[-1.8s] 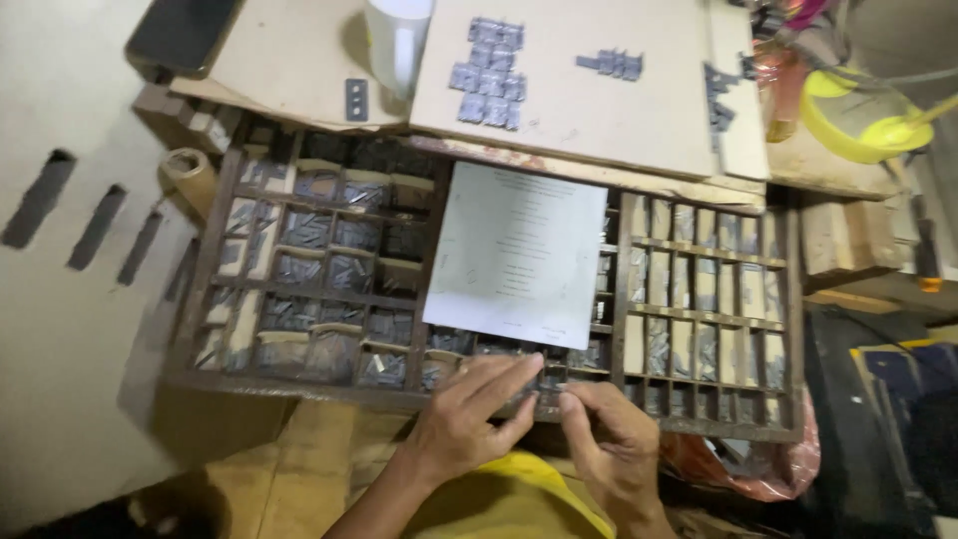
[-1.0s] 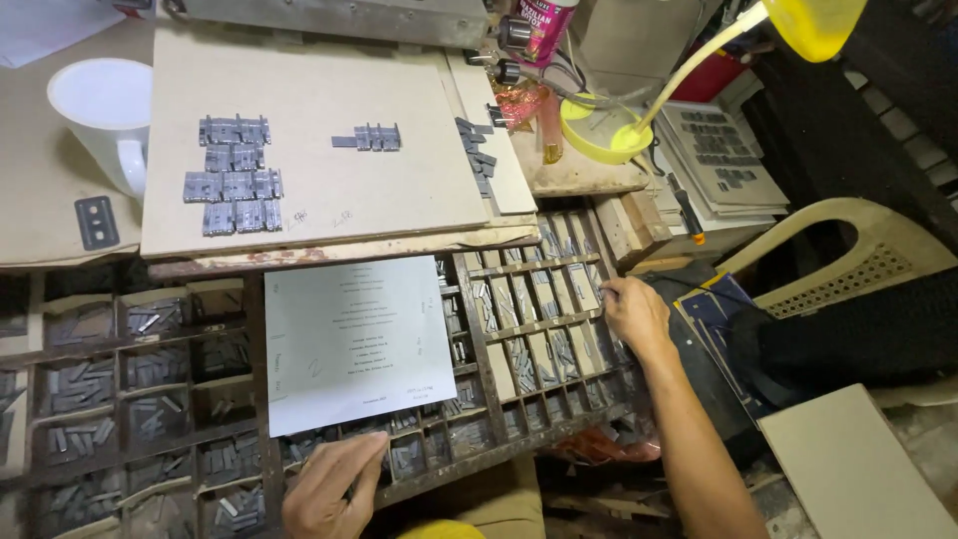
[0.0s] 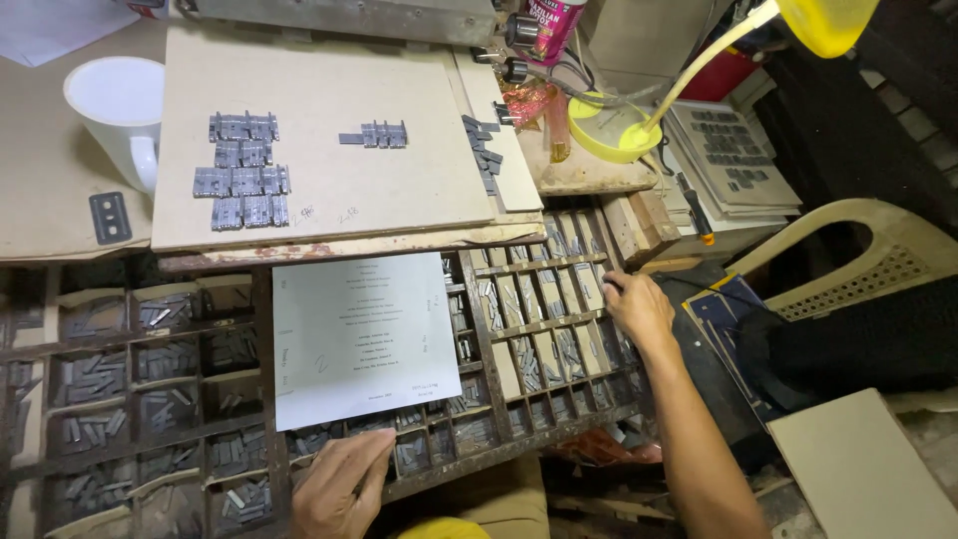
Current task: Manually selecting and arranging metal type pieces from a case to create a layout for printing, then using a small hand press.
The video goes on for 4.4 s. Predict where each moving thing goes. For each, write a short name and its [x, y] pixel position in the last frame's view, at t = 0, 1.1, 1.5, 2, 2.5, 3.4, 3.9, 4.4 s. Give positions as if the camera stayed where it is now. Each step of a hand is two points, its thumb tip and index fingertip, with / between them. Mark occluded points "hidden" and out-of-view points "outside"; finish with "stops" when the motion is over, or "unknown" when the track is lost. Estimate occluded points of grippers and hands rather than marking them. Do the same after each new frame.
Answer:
small metal type piece: hidden [620, 303] [533, 391] [493, 434] [487, 444] [489, 438] [482, 455] [507, 438]
left hand: [393, 451]/[393, 432] [396, 449]/[393, 427] [490, 439]/[490, 413] [481, 448]/[478, 422] [478, 454]/[481, 433] [473, 458]/[465, 429] [479, 465]/[472, 433] [460, 457]/[468, 444]
right hand: [608, 286]/[609, 273] [619, 303]/[617, 297] [546, 388]/[540, 375] [511, 434]/[500, 427] [501, 444]/[491, 446] [512, 437]/[501, 428] [488, 446]/[482, 449] [518, 440]/[509, 428]

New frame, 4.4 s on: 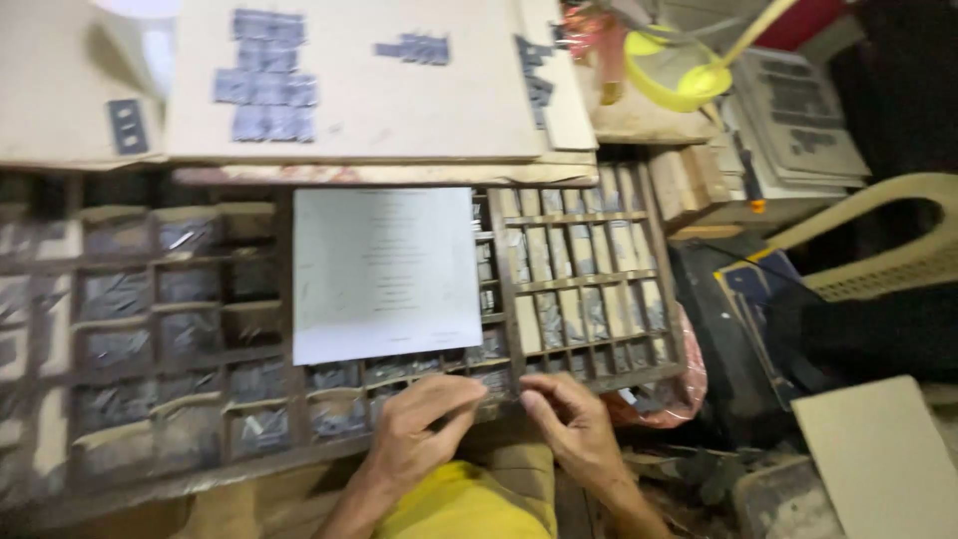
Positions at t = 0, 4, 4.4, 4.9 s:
small metal type piece: [522, 388] [470, 47] hidden hidden
left hand: [476, 402]/[486, 390] [383, 383]/[359, 346] [322, 393]/[322, 372] [316, 400]/[311, 376]
right hand: [533, 391]/[525, 379] [481, 39]/[475, 49] [484, 20]/[470, 48] [481, 42]/outside

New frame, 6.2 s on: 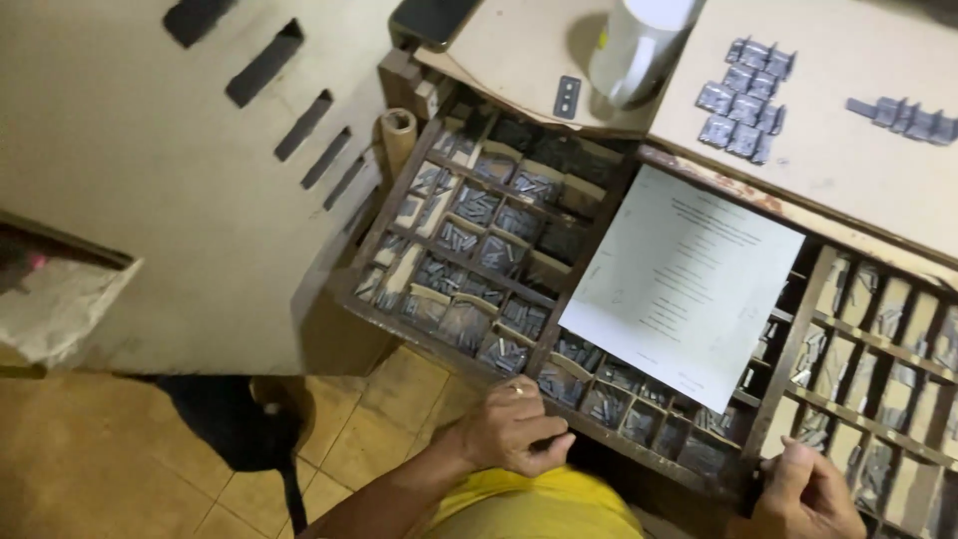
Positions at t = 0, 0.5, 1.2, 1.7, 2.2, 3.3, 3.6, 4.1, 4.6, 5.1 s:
short row of metal type: [906, 118] [906, 118] [906, 118] [906, 118] [906, 118] [902, 122] [871, 115] [831, 62] [765, 28] [763, 32]
small metal type piece: hidden hidden hidden [569, 465] outside hidden hidden hidden hidden hidden
left hand: [568, 431]/[563, 430] [487, 348]/[493, 341] [513, 374]/[519, 385] [553, 465]/[556, 466] [504, 326]/[508, 315] [838, 113]/[827, 135] [828, 109]/[819, 129] [815, 37]/[795, 49] [726, 3]/[718, 34] [706, 6]/[725, 36]
right hand: [802, 443]/[782, 438] [769, 426]/[768, 420] [700, 439]/[699, 427] [574, 476]/[568, 461] outside [937, 163]/[949, 81] [893, 134]/[880, 94] [869, 73]/[859, 46] [810, 35]/[779, 11] [819, 31]/[784, 2]

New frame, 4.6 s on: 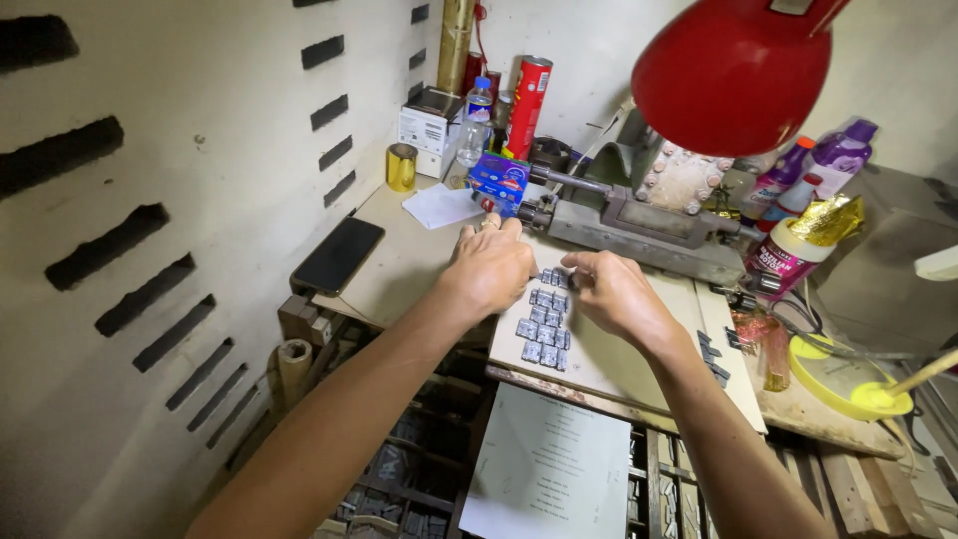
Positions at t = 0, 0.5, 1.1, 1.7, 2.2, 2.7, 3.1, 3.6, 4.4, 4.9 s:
bunch of flat metal spacers: [713, 359] [713, 359] [713, 359] [713, 359] [730, 400] [733, 422] [735, 425] [710, 474] [693, 507] hidden
left hand: [523, 269]/[526, 282] [513, 269]/[531, 283] [499, 276]/[526, 283] [478, 313]/[496, 267] [657, 462]/[693, 457] [683, 453]/[694, 417] [659, 449]/[700, 428] [651, 449]/[716, 441] [671, 475]/[686, 482] [660, 432]/[659, 483]
right hand: [577, 283]/[557, 268] [580, 280]/[559, 263] [582, 279]/[562, 264] [724, 305]/[703, 294] [732, 382]/[700, 364] [737, 398]/[710, 384] [730, 417]/[705, 382] [731, 433]/[712, 391] [715, 468]/[725, 434] [722, 444]/[725, 415]

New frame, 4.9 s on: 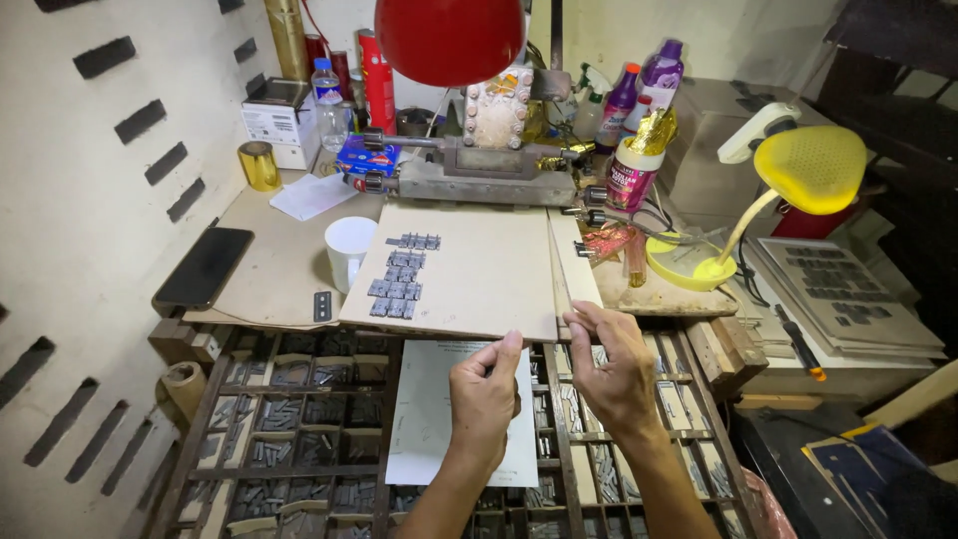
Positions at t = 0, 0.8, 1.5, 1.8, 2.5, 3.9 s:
white printed sheet: [442, 412] [442, 412] [442, 412] [442, 412] [448, 404] [550, 431]
large wooden type case drawer: [437, 440] [437, 440] [437, 440] [460, 435] [447, 433] hidden
left hand: [517, 335]/[523, 376] [520, 332]/[534, 359] outside outside outside unknown
right hand: [574, 332]/[572, 308] [584, 350]/[583, 325] outside outside [510, 468]/[530, 483] [633, 462]/[618, 463]

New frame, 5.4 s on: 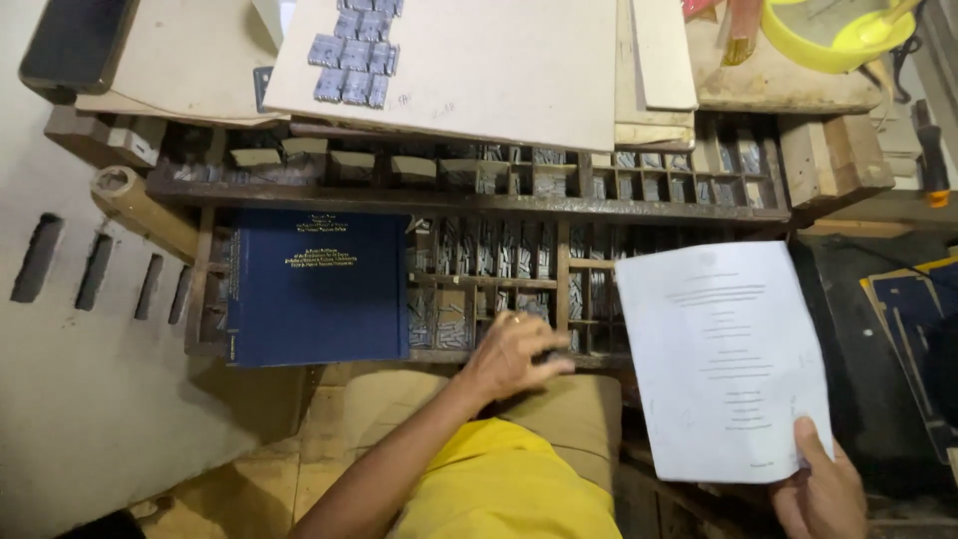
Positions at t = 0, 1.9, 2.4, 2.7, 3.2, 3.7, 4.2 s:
white printed sheet: [723, 362] [679, 372] [564, 309] [537, 286] [552, 294] stops
yellow gooseneck desk lamp: [850, 25] [850, 25] [850, 25] [850, 25] outside outside [917, 126]
left hand: [568, 367]/[567, 341] [685, 225]/[713, 185] [483, 310]/[484, 281] [486, 336]/[491, 314] [495, 330]/[493, 313] [669, 229]/[673, 209] [645, 237]/[660, 226]
right hand: [802, 419]/[786, 398] [750, 426]/[739, 419] [618, 349]/[612, 341] [763, 234]/[770, 221] outside/[912, 3] outside [805, 171]/[800, 166]

